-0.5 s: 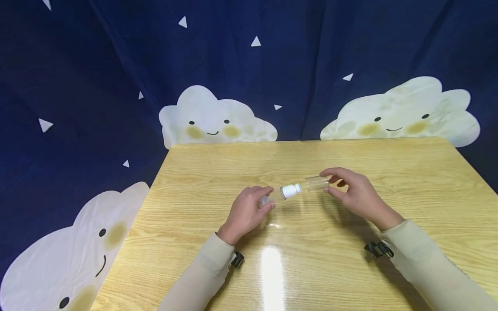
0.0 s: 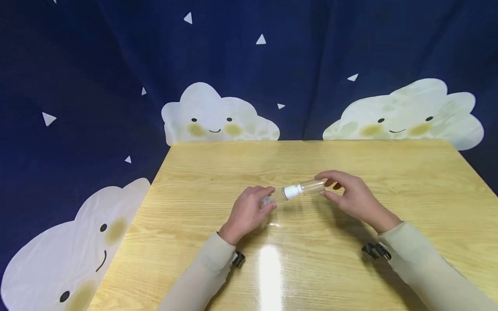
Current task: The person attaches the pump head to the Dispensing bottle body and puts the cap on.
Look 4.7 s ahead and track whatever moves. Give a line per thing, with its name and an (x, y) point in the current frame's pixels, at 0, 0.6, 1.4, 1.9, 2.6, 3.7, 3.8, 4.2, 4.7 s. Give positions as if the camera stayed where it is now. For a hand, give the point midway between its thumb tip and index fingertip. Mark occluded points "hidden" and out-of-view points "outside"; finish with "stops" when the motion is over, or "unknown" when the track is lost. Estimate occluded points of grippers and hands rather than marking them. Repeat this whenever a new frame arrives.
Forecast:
clear plastic cap: (313, 187) (309, 190) (304, 191) (301, 193) (298, 195) (301, 192) (302, 193) (299, 196) (298, 197)
right hand: (319, 186) (317, 188) (313, 189) (310, 191) (306, 193) (309, 191) (309, 192) (306, 195) (304, 194)

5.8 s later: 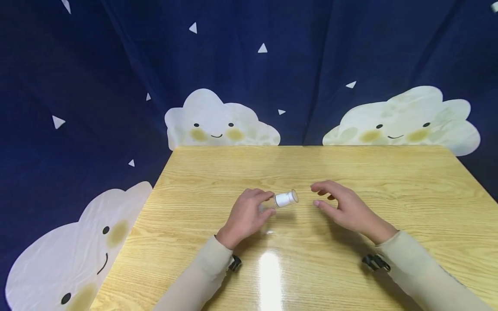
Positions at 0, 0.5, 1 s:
clear bottle with white pump head: (274, 202) (261, 196) (255, 191)
clear plastic cap: (286, 199) (272, 189) (259, 180)
left hand: (277, 204) (266, 199) (260, 189)

